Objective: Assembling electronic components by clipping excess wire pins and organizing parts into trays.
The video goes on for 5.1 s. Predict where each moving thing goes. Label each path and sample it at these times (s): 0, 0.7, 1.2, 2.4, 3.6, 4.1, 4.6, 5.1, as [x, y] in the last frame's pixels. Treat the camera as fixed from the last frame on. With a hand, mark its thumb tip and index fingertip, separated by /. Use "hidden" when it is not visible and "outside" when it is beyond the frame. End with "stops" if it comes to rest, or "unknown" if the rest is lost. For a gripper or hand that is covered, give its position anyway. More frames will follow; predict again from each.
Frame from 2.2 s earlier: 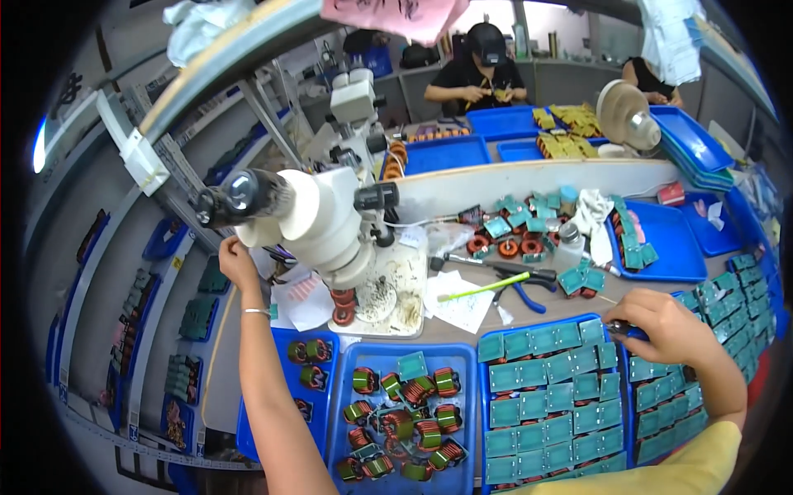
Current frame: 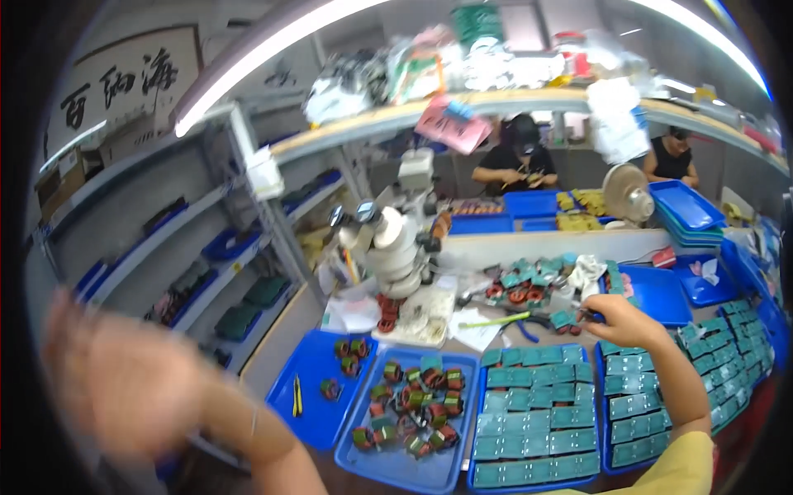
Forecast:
small blue-handled wire cutters: [592, 317] [628, 369] [622, 369] [460, 306] [479, 334] stops
white paper slip with handwriting: hidden [360, 290] [362, 303] hidden [348, 306] stops
plastic bag with orange and green print: [419, 72] [419, 72] [419, 72] [419, 72] [397, 40] [403, 76] [411, 73] [411, 73]
left hand: [112, 313]/[115, 254] [351, 296]/[353, 295] [343, 296]/[347, 295] [346, 354]/[339, 341] [363, 342]/[351, 337] [361, 340]/[350, 336] stops
right hand: [587, 328]/[585, 317] [615, 372]/[614, 363] [608, 370]/[606, 361] [467, 323]/[467, 311] [406, 44]/[398, 26] [419, 76]/[425, 62] [595, 105]/[604, 97] [644, 105]/[637, 90]

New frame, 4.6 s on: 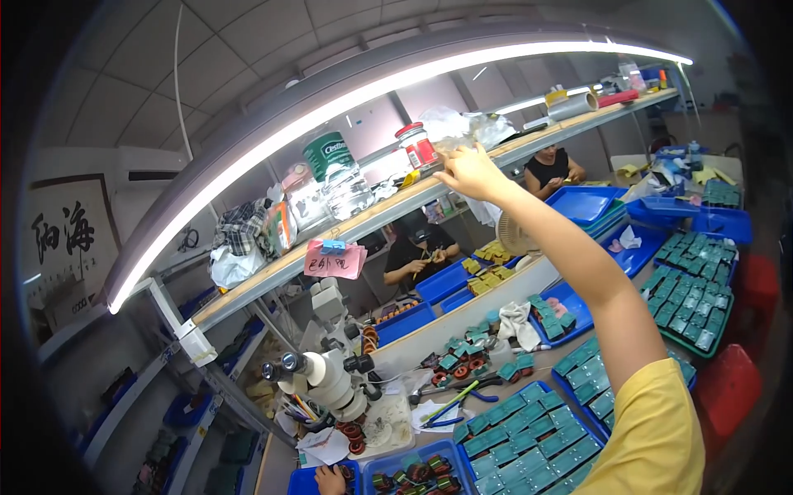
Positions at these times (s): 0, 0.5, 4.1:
left hand: [337, 467]/[326, 467] [334, 469]/[323, 466] [266, 475]/[261, 470]
right hand: [443, 185]/[449, 172] [485, 159]/[474, 150] unknown

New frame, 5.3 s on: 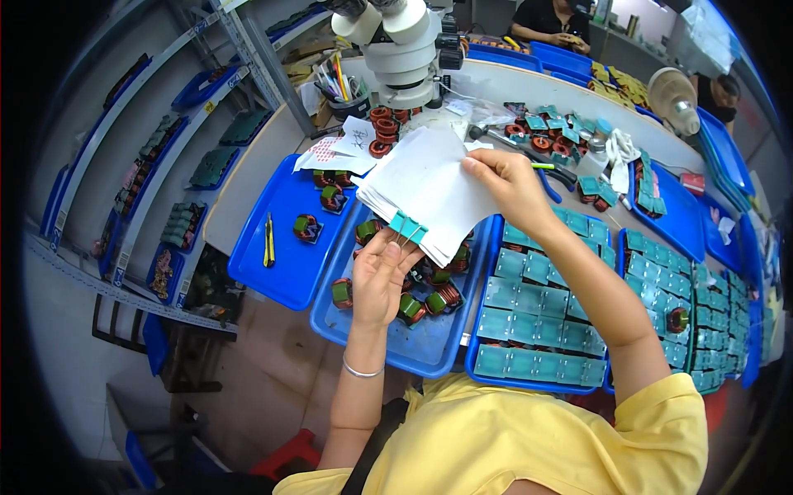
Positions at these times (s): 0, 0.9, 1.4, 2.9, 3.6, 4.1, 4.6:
paper stack with teal binder clip: [425, 194] [420, 200] [426, 222] [443, 229] [449, 227] [450, 233] [451, 240]
blank white paper sheet: hidden hidden hidden hidden hidden [446, 227] [456, 209]
left hand: [393, 243]/[403, 219] [398, 252]/[402, 215] [424, 249]/[417, 221] [464, 281]/[479, 289] [454, 278]/[460, 259] [454, 269]/[492, 304] [476, 291]/[462, 325]
right hand: [462, 167]/[463, 168] [448, 195]/[452, 181] [456, 209]/[447, 197] [469, 204]/[458, 192] [491, 210]/[477, 204] [485, 213]/[463, 195] [492, 211]/[480, 190]

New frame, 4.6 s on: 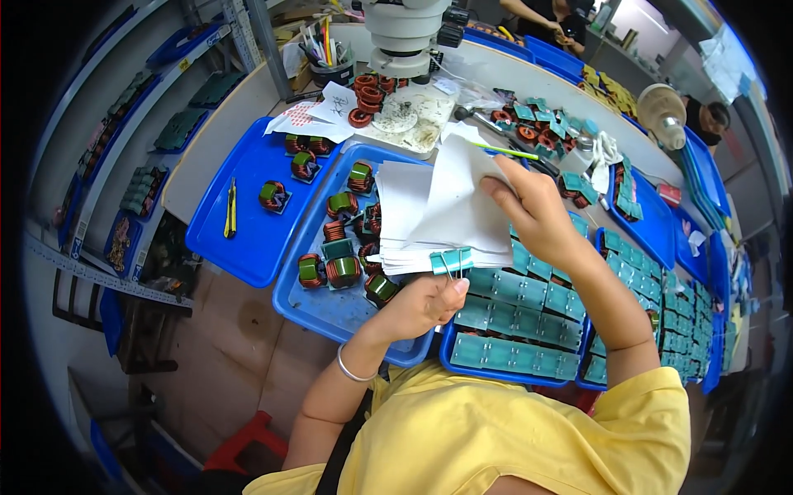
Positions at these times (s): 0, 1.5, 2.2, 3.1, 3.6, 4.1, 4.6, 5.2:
paper stack with teal binder clip: [440, 220] [394, 201] [452, 224] [450, 229] [451, 233] [436, 213] [289, 71] [300, 95]
blank white paper sheet: [465, 186] [494, 286] [523, 270] stops
lime green pen: [508, 151] [508, 151] [508, 151] [508, 151] [508, 151] [508, 151] [508, 151] [492, 150]
left hand: [462, 278]/[443, 313] [385, 227]/[400, 221] [444, 290]/[439, 283] [448, 292]/[441, 286] [455, 296]/[443, 284] [416, 252]/[415, 256] [259, 83]/[273, 107] [304, 220]/[297, 191]
right hand: [488, 194]/[476, 171] [521, 281]/[515, 268] [482, 213]/[484, 210] [477, 247]/[489, 193] [467, 268]/[486, 190] [496, 230]/[486, 188] [554, 199]/[547, 181] [531, 153]/[530, 154]

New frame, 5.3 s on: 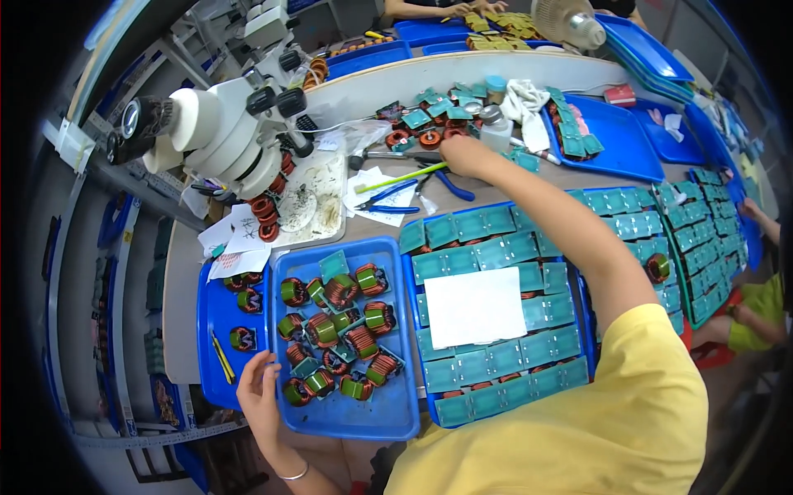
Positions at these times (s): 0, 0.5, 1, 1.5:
white sheet with red stickers: [239, 261] [239, 261] [228, 227] [191, 200]
white paper slip with handwriting: [245, 229] [245, 229] [245, 202] [225, 172]
left hand: [267, 366]/[260, 348] [223, 299]/[226, 290] [211, 242]/[208, 240] [189, 230]/[182, 224]
right hand: [451, 161]/[450, 162] [508, 187]/[503, 178] [596, 209]/[591, 199] [595, 215]/[589, 205]

